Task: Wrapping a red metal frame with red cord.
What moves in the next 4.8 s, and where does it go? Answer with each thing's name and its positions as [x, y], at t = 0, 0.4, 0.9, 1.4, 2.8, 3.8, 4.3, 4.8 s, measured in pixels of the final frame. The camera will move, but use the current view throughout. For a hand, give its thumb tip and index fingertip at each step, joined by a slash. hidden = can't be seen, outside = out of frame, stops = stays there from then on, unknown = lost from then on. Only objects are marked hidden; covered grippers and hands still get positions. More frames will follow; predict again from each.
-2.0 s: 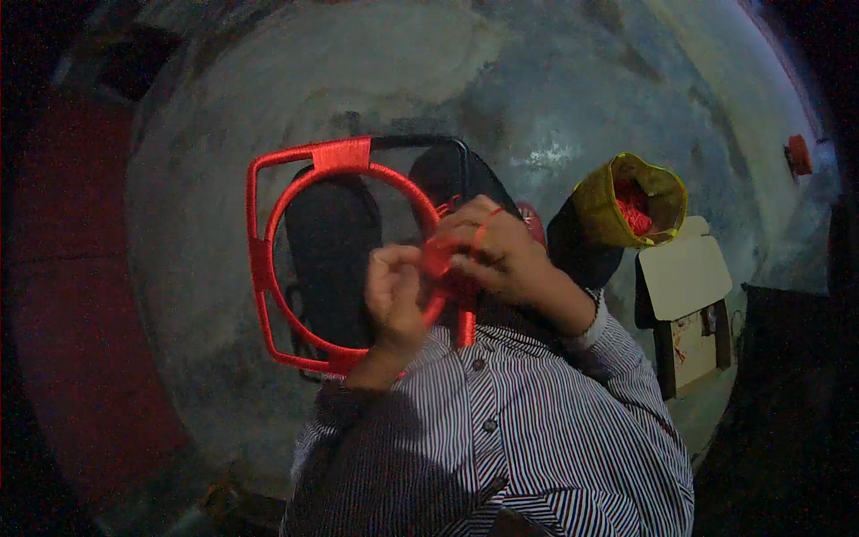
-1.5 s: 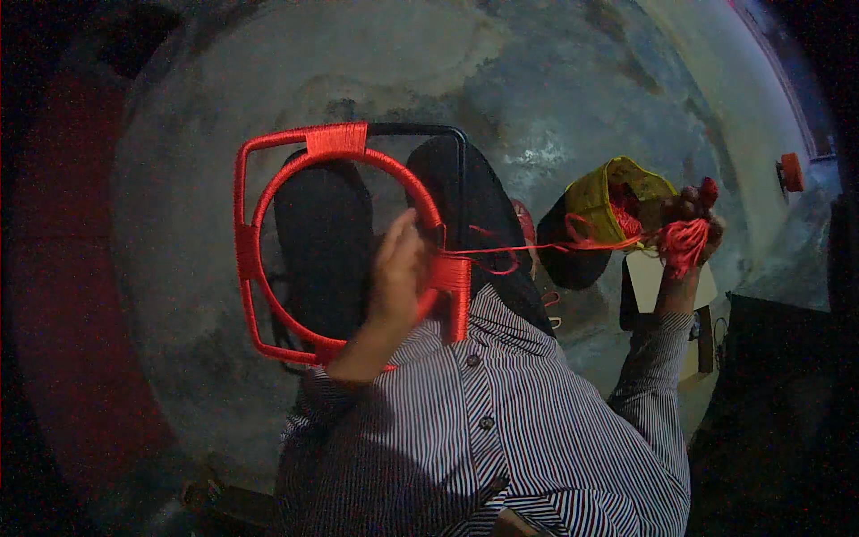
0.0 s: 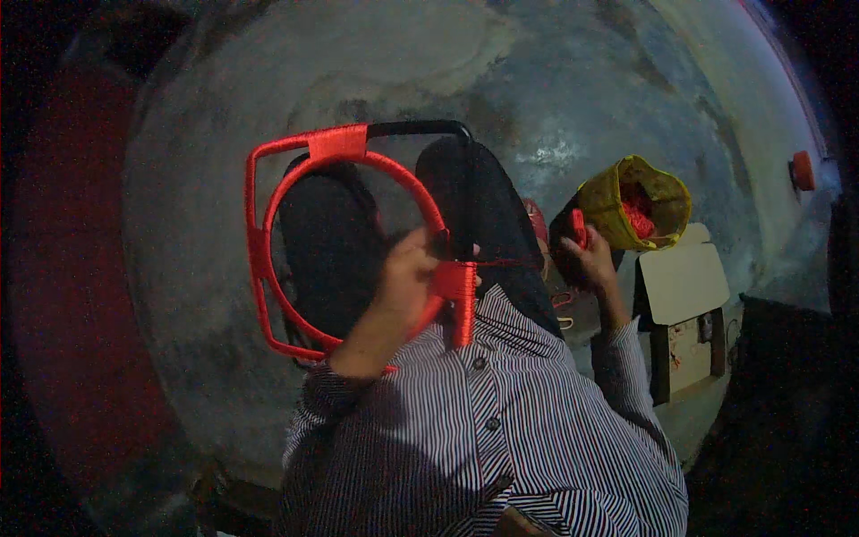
bundle of red cord: [578, 230] [435, 229] [497, 231] [688, 249] [438, 241] [537, 219] [531, 235] [436, 203]
left hand: [435, 260]/[462, 232] [420, 248]/[410, 214] [428, 257]/[436, 237] [427, 249]/[437, 227] [415, 251]/[422, 244] [431, 252]/[452, 228] [429, 264]/[453, 233] [424, 255]/[419, 226]
right hand: [569, 241]/[573, 225] [460, 239]/[441, 203] [517, 247]/[522, 230] [702, 232]/[689, 220] [476, 250]/[472, 216] [519, 230]/[518, 227] [519, 242]/[522, 230] [487, 221]/[494, 189]

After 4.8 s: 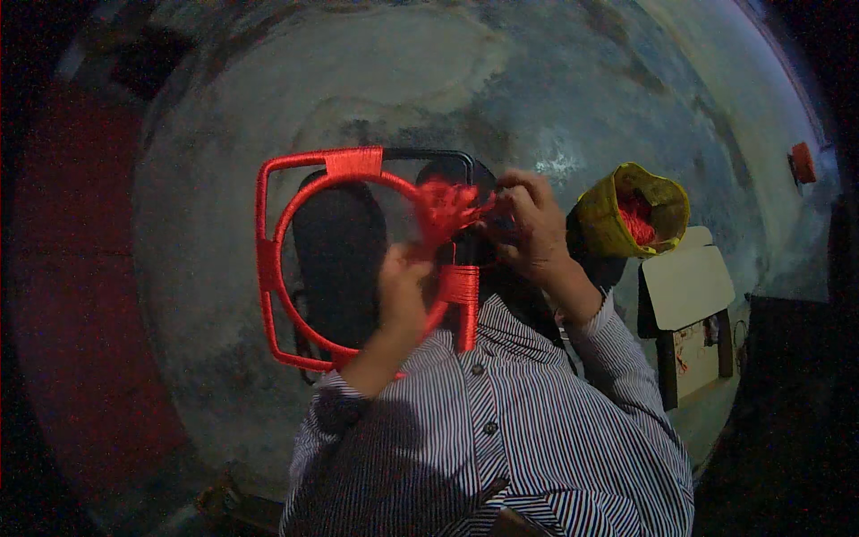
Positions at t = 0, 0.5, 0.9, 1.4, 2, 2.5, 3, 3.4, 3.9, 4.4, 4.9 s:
red cord-wrapped metal frame: [366, 264] [367, 262] [367, 260] [370, 263] [371, 261] [365, 261] [368, 260] [364, 263] [343, 265] [363, 270] [365, 266]
bundle of red cord: [442, 215] [531, 254] [684, 248] [531, 259] [490, 266] [457, 272] [606, 224] [522, 256] [610, 246] [480, 226] [411, 239]
left hand: [430, 264]/[426, 237] [443, 269]/[452, 246] [434, 263]/[442, 242] [454, 268]/[450, 253] [433, 250]/[448, 253] [437, 274]/[443, 263] [445, 259]/[455, 243] [436, 261]/[460, 248] [402, 255]/[425, 253] [415, 263]/[424, 243] [440, 277]/[442, 253]
right hand: [490, 231]/[496, 199] [559, 261]/[561, 244] [692, 225]/[681, 208] [508, 266]/[494, 244] [489, 270]/[478, 236] [475, 278]/[465, 250] [591, 210]/[580, 216] [509, 262]/[503, 252] [615, 225]/[605, 220] [509, 243]/[485, 211] [483, 276]/[487, 255]

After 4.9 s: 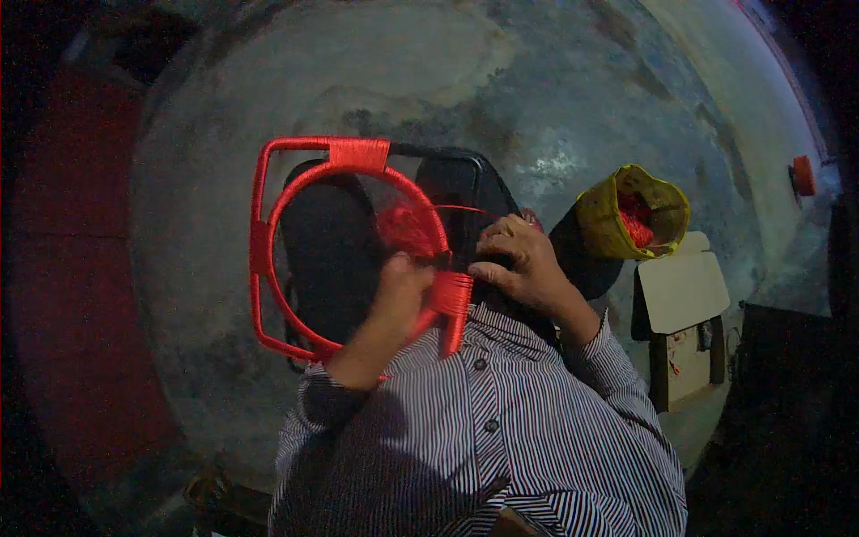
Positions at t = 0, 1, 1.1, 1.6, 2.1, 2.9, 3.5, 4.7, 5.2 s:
bundle of red cord: [409, 231] [684, 256] [624, 236] [639, 272] [516, 301] [495, 241] [674, 241] [521, 248] [529, 285]
left hand: [437, 270]/[440, 246] [429, 256]/[441, 231] [432, 257]/[442, 232] [441, 276]/[438, 260] [418, 242]/[449, 234] [410, 255]/[415, 245] [411, 242]/[432, 232] [441, 260]/[461, 247] [439, 273]/[462, 249]
right hand: [481, 271]/[486, 250] [702, 249]/[695, 231] [615, 220]/[612, 204] [637, 255]/[635, 229] [526, 318]/[510, 280] [522, 245]/[514, 219] [682, 221]/[670, 211] [509, 267]/[506, 258] [524, 297]/[519, 280]

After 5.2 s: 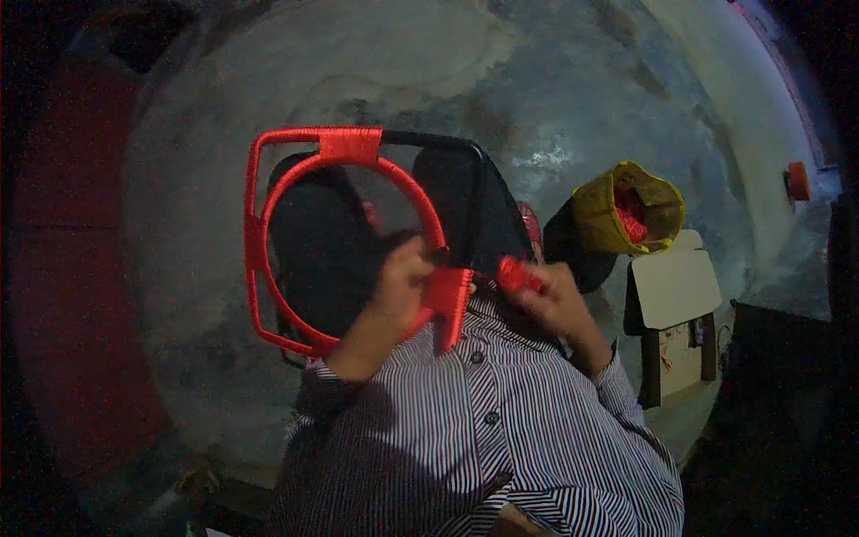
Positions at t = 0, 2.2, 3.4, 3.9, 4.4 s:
bundle of red cord: [521, 278] [658, 248] [517, 265] [424, 247] [681, 228]
left hand: [428, 264]/[452, 241] [424, 249]/[434, 232] [432, 249]/[428, 237] [405, 240]/[411, 241] [412, 237]/[422, 236]
right hand: [515, 291]/[510, 273] [663, 238]/[653, 224] [534, 287]/[524, 264] [486, 256]/[487, 218] [699, 217]/[679, 198]

